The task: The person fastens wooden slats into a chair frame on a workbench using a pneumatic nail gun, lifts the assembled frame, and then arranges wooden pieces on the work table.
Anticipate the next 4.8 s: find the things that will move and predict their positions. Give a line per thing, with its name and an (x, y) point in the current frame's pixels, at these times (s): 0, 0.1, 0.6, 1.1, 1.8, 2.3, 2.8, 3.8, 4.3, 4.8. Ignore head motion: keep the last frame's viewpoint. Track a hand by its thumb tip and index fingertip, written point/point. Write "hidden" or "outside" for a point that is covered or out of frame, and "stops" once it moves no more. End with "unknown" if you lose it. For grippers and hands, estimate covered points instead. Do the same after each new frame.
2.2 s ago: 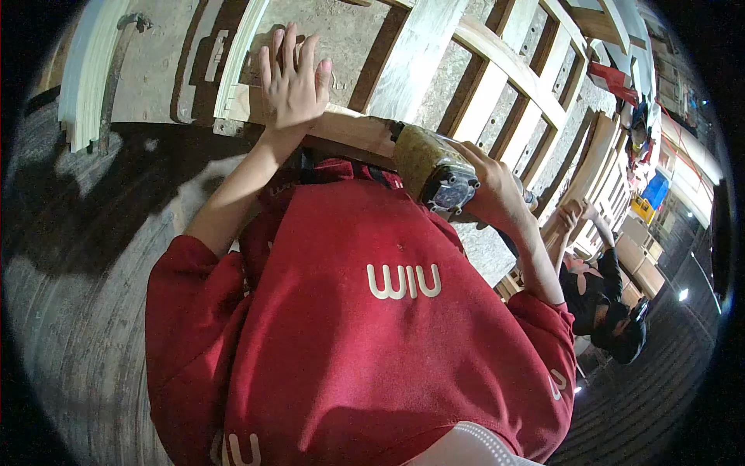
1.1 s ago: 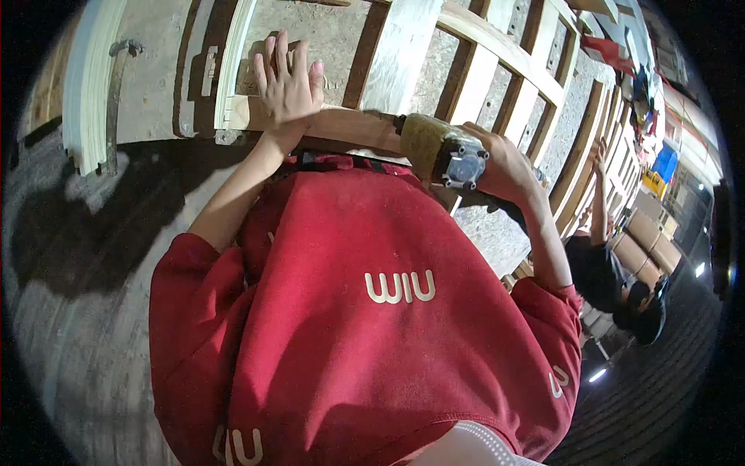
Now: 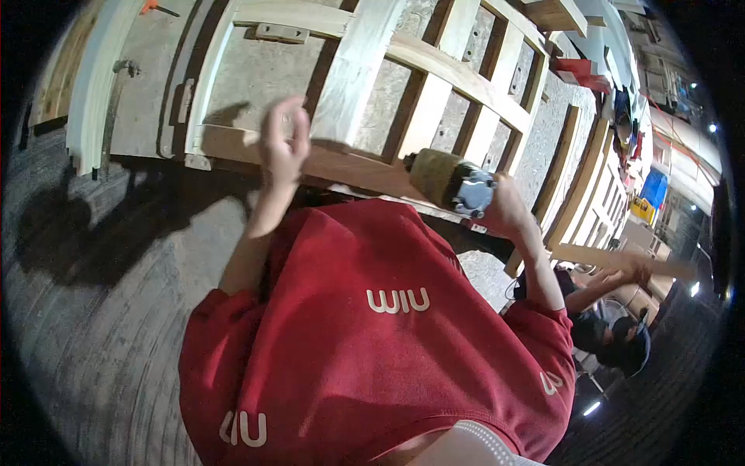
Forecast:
yellow-green pneumatic nail gun: (453, 183) (480, 157) (484, 84) (485, 74) (486, 97) (459, 187) (440, 193) (449, 200) (448, 202) (475, 215)
left hand: (300, 111)/(298, 101) (380, 141)/(381, 123) (437, 146)/(430, 117) (439, 149)/(433, 126) (435, 153)/(427, 128) (242, 249)/(232, 241) (270, 234)/(274, 233) (274, 232)/(274, 231) (283, 234)/(285, 234) (290, 230)/(287, 235)
right hand: (468, 213)/(474, 189) (492, 191)/(492, 168) (497, 110)/(493, 89) (494, 102)/(487, 79) (496, 122)/(493, 105) (474, 209)/(474, 195) (455, 218)/(452, 198) (464, 220)/(464, 204) (462, 221)/(466, 207) (487, 228)/(485, 208)

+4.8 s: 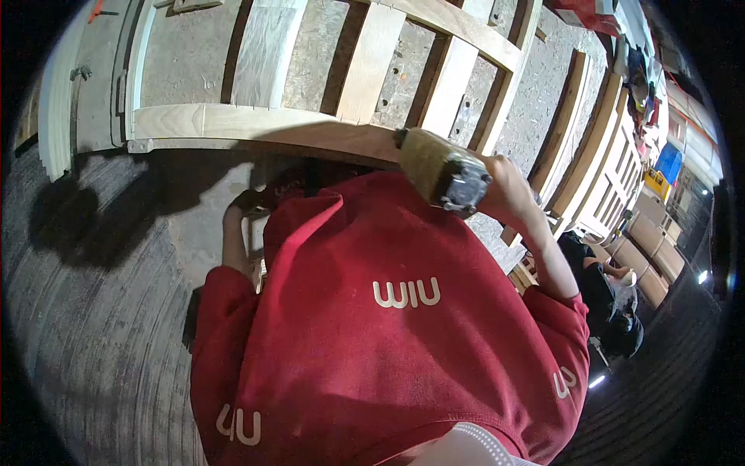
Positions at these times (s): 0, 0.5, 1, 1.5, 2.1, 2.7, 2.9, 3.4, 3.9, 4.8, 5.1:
yellow-green pneumatic nail gun: (443, 171) (476, 181) (471, 176) (475, 178) (483, 182) (524, 92) (523, 66) (515, 63) (527, 74) (556, 38) outside
left hand: (259, 197)/(258, 203) (450, 95)/(423, 96) (448, 90)/(432, 80) (449, 89)/(429, 80) (447, 88)/(428, 81) (444, 85)/(432, 79) (444, 86)/(433, 81) (449, 80)/(440, 79) (454, 88)/(428, 85) (474, 8)/(467, 11) outside
right hand: (460, 188)/(457, 162) (496, 199)/(489, 165) (488, 192)/(482, 156) (493, 194)/(487, 160) (500, 195)/(494, 162) (545, 126)/(546, 106) (548, 101)/(543, 71) (541, 96)/(535, 66) (548, 91)/(550, 80) (571, 69)/(566, 43) outside

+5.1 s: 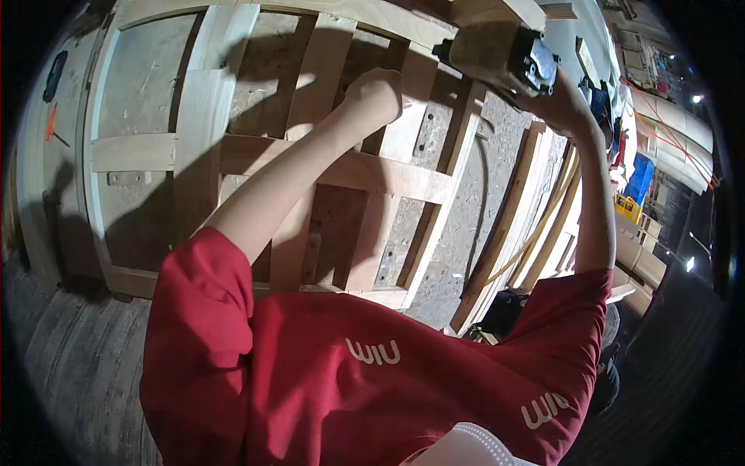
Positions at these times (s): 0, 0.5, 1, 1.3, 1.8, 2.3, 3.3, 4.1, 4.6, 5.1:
yellow-green pneumatic nail gun: (503, 59) (490, 45) (496, 54) (497, 53) (493, 108) (462, 174) (465, 182) (428, 253) (422, 246) (432, 244)
left hand: (406, 103)/(386, 94) (398, 108)/(388, 102) (389, 105)/(389, 96) (389, 101)/(385, 97) (390, 101)/(388, 97) (386, 109)/(385, 99) (402, 103)/(382, 96) (304, 264)/(306, 263) (258, 319)/(270, 303) (174, 247)/(182, 240)
right hand: (510, 100)/(513, 59) (494, 76)/(497, 45) (502, 86)/(504, 54) (504, 82)/(507, 55) (498, 140)/(500, 100) (480, 207)/(479, 182) (485, 225)/(481, 188) (403, 306)/(414, 297) (406, 306)/(428, 292) (416, 298)/(433, 285)

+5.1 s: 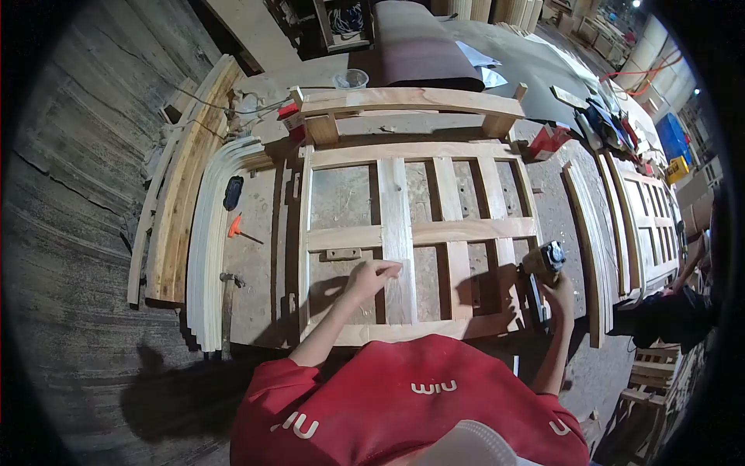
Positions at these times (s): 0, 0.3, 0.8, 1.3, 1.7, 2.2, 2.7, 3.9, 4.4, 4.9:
curved wooden rail with end posts: (413, 99) (413, 99) (413, 99) (399, 96) (393, 93) (386, 93) (404, 89) (419, 85) stops
left hand: (398, 266)/(398, 270) (350, 231)/(353, 239) (310, 144)/(284, 126) (309, 105)/(301, 90) (306, 102)/(304, 96) (307, 98)/(304, 95) (305, 98)/(300, 104) (294, 220)/(297, 218) (442, 246)/(439, 245) (505, 453)/(508, 448)
right hand: (543, 283)/(549, 272) (537, 284)/(546, 275) (476, 139)/(473, 100) (433, 93)/(429, 83) (437, 88)/(433, 77) (431, 84)/(424, 74) (430, 84)/(422, 75) (559, 149)/(563, 119) (567, 299)/(583, 285) (512, 302)/(509, 296)

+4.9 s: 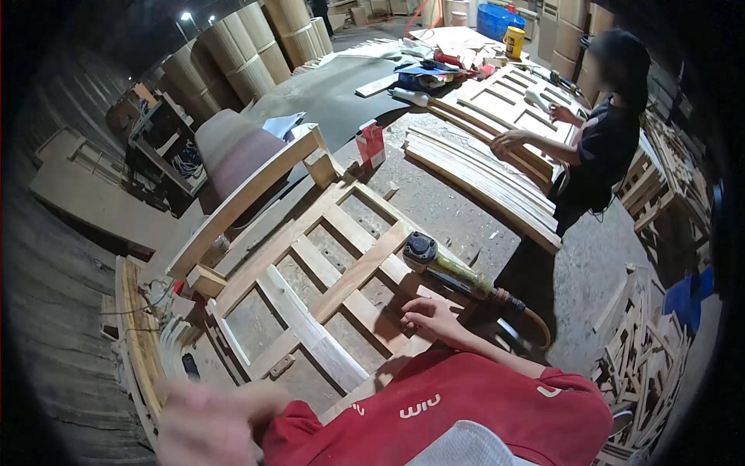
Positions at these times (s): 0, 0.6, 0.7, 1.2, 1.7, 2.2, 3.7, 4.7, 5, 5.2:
right hand: (409, 314)/(404, 310) (384, 326)/(378, 318) (383, 331)/(377, 323) (382, 332)/(376, 325) (381, 332)/(374, 327) (382, 332)/(377, 325) (387, 330)/(383, 324) (387, 341)/(386, 333) (395, 334)/(394, 324) (405, 302)/(407, 296)

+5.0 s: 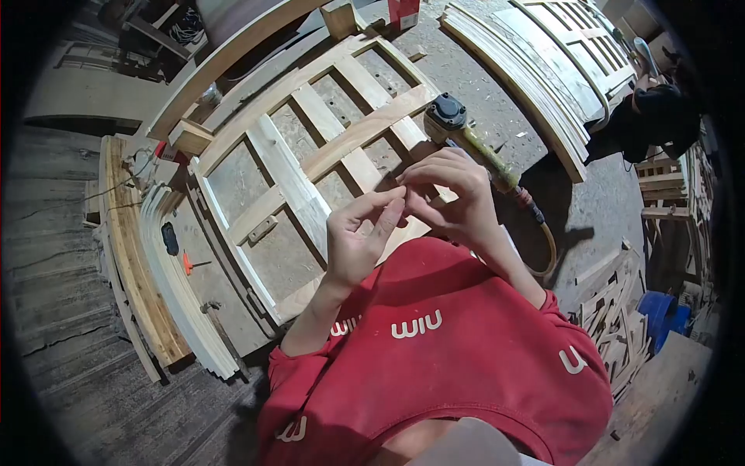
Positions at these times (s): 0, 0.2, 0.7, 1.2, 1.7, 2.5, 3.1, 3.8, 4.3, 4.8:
yellow-green pneumatic nail gun: (466, 140) (466, 140) (466, 140) (471, 166) (465, 147) outside outside outside stops
curved wooden rail with end posts: (227, 54) (227, 54) (227, 54) (227, 54) (227, 54) (245, 45) (246, 48) (238, 50) stops
left hand: (400, 208)/(403, 194) (404, 203)/(411, 190) (449, 110)/(438, 86) (414, 138)/(414, 136) (423, 199)/(441, 205) outside outside outside stops
right hand: (410, 199)/(412, 185) (425, 165)/(428, 158) (482, 136)/(454, 141) (459, 165)/(445, 164) (449, 189)/(455, 168) outside outside outside stops

